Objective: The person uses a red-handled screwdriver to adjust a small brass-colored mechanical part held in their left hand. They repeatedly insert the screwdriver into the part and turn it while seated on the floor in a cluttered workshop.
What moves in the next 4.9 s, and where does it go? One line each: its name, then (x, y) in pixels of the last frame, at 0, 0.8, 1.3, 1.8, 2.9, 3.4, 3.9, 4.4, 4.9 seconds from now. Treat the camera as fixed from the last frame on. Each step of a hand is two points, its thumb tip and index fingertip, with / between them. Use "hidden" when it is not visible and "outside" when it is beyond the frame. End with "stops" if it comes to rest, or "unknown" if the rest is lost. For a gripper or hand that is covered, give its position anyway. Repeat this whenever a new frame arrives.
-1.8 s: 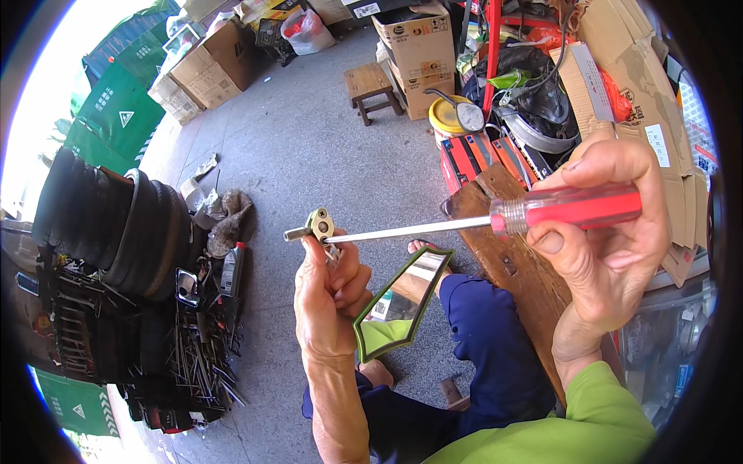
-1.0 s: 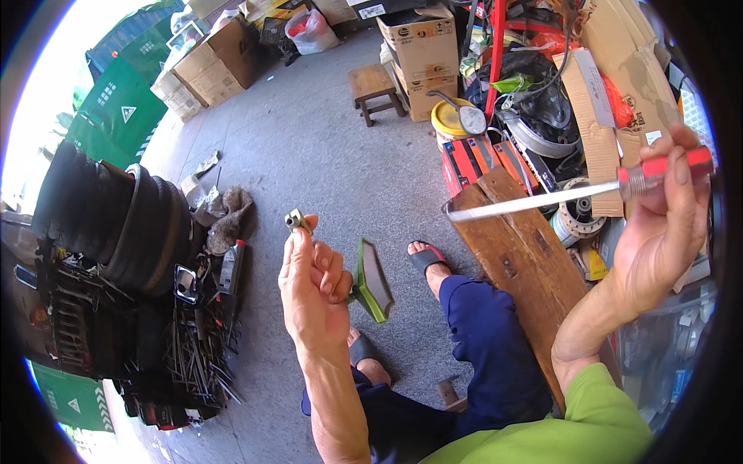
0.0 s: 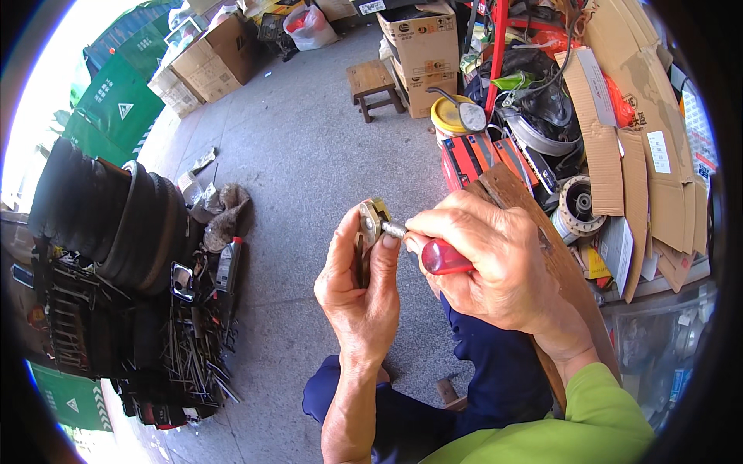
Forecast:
red-handled screwdriver: (441, 258) (424, 273) (465, 245) (458, 234) (476, 241) (505, 241) (509, 246) (477, 271) (483, 261)
green rear-view mirror with brass mount: (369, 230) (376, 238) (405, 241) (411, 303) (426, 242) (438, 250) (415, 315) (409, 312) (409, 311)
left hand: (391, 239)/(363, 206) (393, 250)/(372, 213) (430, 260)/(407, 222) (413, 243)/(398, 215) (450, 269)/(427, 222) (458, 272)/(448, 239) (439, 250)/(429, 221) (411, 242)/(405, 218) (412, 243)/(389, 203)
right hand: (428, 262)/(422, 226) (404, 280)/(404, 227) (416, 264)/(422, 215) (431, 233)/(422, 193) (422, 291)/(426, 209) (447, 292)/(443, 221) (449, 229)/(448, 199) (445, 258)/(429, 225) (438, 248)/(429, 220)

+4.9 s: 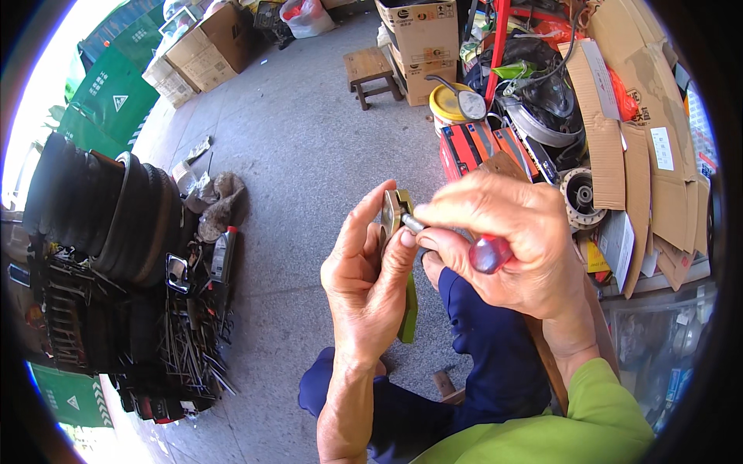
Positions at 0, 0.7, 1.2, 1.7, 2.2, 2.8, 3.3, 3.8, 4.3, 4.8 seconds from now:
red-handled screwdriver: (489, 254) (502, 237) (491, 227) (482, 255) (512, 215) (464, 258) (476, 229) (489, 203) (527, 242) (619, 214)
green rear-view mirror with brass mount: (409, 305) (422, 310) (423, 307) (416, 305) (423, 315) (419, 301) (415, 299) (446, 299) (425, 290) (423, 264)
left hand: (412, 233)/(387, 190) (441, 247)/(427, 210) (431, 233)/(424, 206) (409, 230)/(405, 206) (440, 235)/(424, 200) (405, 224)/(401, 200) (409, 217)/(400, 189) (448, 226)/(449, 224) (336, 215)/(375, 209) (234, 240)/(336, 241)
right hand: (440, 239)/(432, 209) (425, 248)/(432, 198) (434, 214)/(431, 177) (433, 241)/(421, 215) (435, 220)/(441, 182) (422, 236)/(409, 198) (413, 226)/(414, 179) (429, 195)/(425, 177) (455, 250)/(461, 182) unknown

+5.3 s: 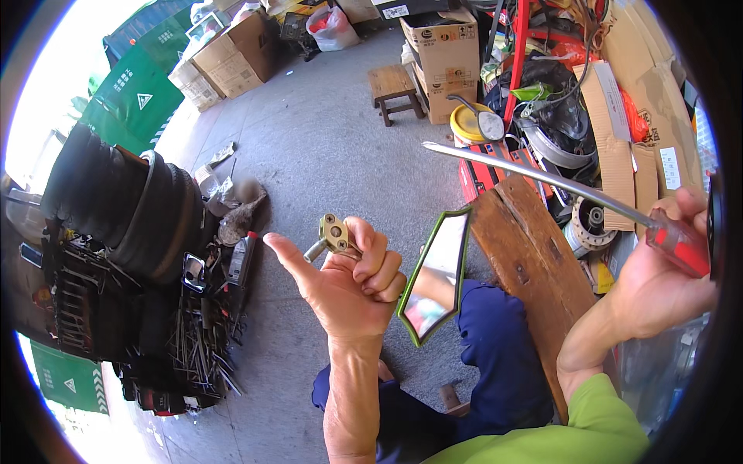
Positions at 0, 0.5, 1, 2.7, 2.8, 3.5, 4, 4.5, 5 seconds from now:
red-handled screwdriver: (621, 209) (550, 277) (550, 270) (536, 229) (534, 232) (541, 228) (542, 233) (542, 230) (530, 197)
green rear-view mirror with brass mount: (434, 276) (450, 291) (446, 287) (432, 291) (430, 292) (437, 294) (439, 295) (437, 302) (434, 310)
left hand: (264, 243)/(362, 252) (293, 231)/(356, 285) (304, 235)/(361, 286) (332, 238)/(359, 286) (332, 238)/(359, 286) (340, 236)/(362, 286) (344, 235)/(362, 289) unknown

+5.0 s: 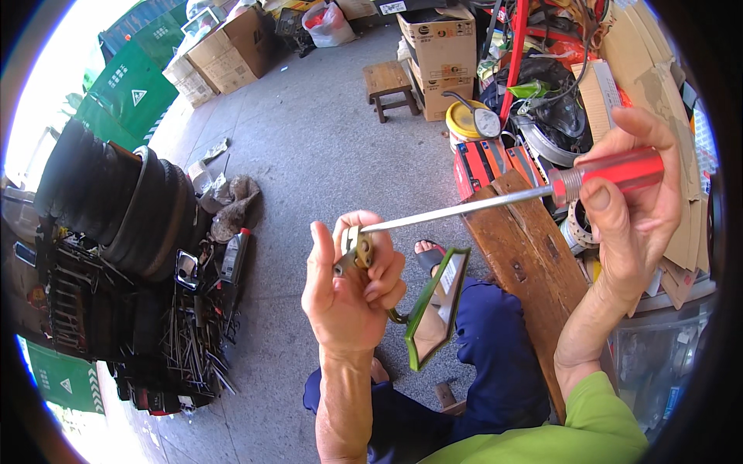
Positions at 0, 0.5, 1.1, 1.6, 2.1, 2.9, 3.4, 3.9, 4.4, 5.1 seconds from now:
red-handled screwdriver: (534, 193) (532, 194) (543, 208) (588, 233) (541, 268) (529, 275) (528, 269) (526, 275) stops
green rear-view mirror with brass mount: (434, 307) (435, 311) (439, 328) (429, 322) (434, 325) (431, 323) stops
left hand: (303, 227)/(374, 231) (348, 221)/(380, 240) (349, 219)/(384, 253) (301, 222)/(361, 257) (273, 230)/(360, 262) (287, 225)/(360, 270) (284, 226)/(358, 267) (291, 223)/(358, 268) (318, 219)/(363, 269) (347, 220)/(361, 268)
right hand: (594, 184)/(616, 99) (592, 162)/(607, 105) (618, 182)/(628, 133) (684, 242)/(690, 189) (627, 261)/(661, 199) (549, 329)/(625, 214) (559, 284)/(623, 227) (554, 295)/(616, 230) (564, 303)/(620, 235) (552, 341)/(636, 213)

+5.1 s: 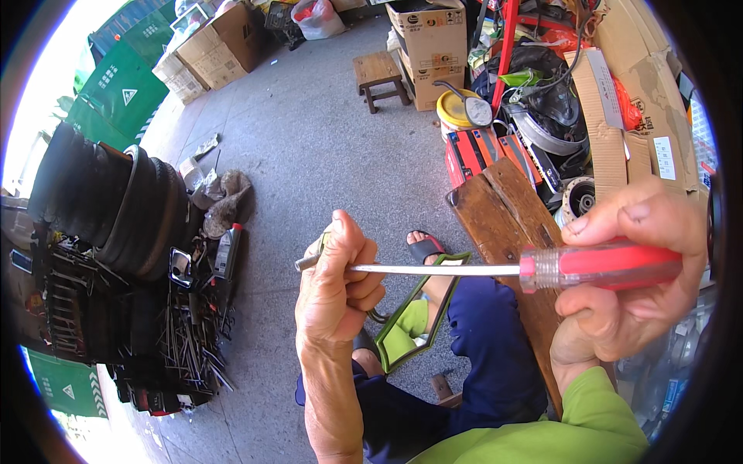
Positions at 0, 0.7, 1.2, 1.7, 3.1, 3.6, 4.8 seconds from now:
red-handled screwdriver: (522, 270) (572, 255) (551, 260) (546, 249) (549, 181) (525, 209) (537, 210)
green rear-view mirror with brass mount: (418, 312) (420, 313) (423, 316) (416, 306) (401, 282) (400, 291) (405, 299)
left hand: (330, 211)/(346, 261) (324, 223)/(334, 262) (364, 247)/(362, 240) (366, 241)/(364, 241) (347, 222)/(354, 189) (351, 212)/(363, 213) (367, 215)/(374, 231)
right hand: (547, 340)/(637, 201) (669, 314)/(686, 203) (639, 319)/(684, 220) (625, 272)/(669, 185) (635, 195)/(649, 142) (625, 212)/(620, 160) (601, 220)/(646, 140)

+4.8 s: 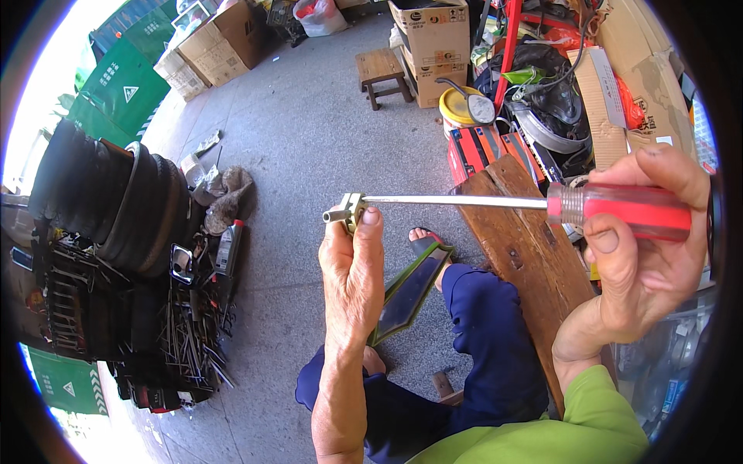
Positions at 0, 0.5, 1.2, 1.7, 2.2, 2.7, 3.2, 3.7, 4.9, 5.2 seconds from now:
red-handled screwdriver: (541, 204) (543, 196) (540, 187) (536, 197) (555, 196) (604, 219) (552, 240) (553, 248) (544, 260) (533, 240)
green rear-view mirror with brass mount: (409, 295) (407, 295) (414, 297) (411, 301) (413, 303) (387, 289) (412, 307) (414, 306) (405, 295) (400, 294)
left hand: (371, 210)/(377, 226) (378, 211)/(383, 224) (371, 211)/(373, 191) (364, 211)/(369, 188) (373, 215)/(383, 192) (320, 209)/(338, 196) (358, 222)/(378, 214) (357, 220)/(382, 221) (363, 223)/(379, 227) (365, 222)/(379, 225)
right hand: (604, 214)/(647, 135) (613, 201)/(633, 124) (613, 185)/(628, 104) (606, 213)/(638, 110) (642, 202)/(655, 136) (697, 253)/(689, 194) (650, 263)/(672, 175) (648, 277)/(676, 186) (643, 294)/(664, 199) (628, 228)/(633, 154)

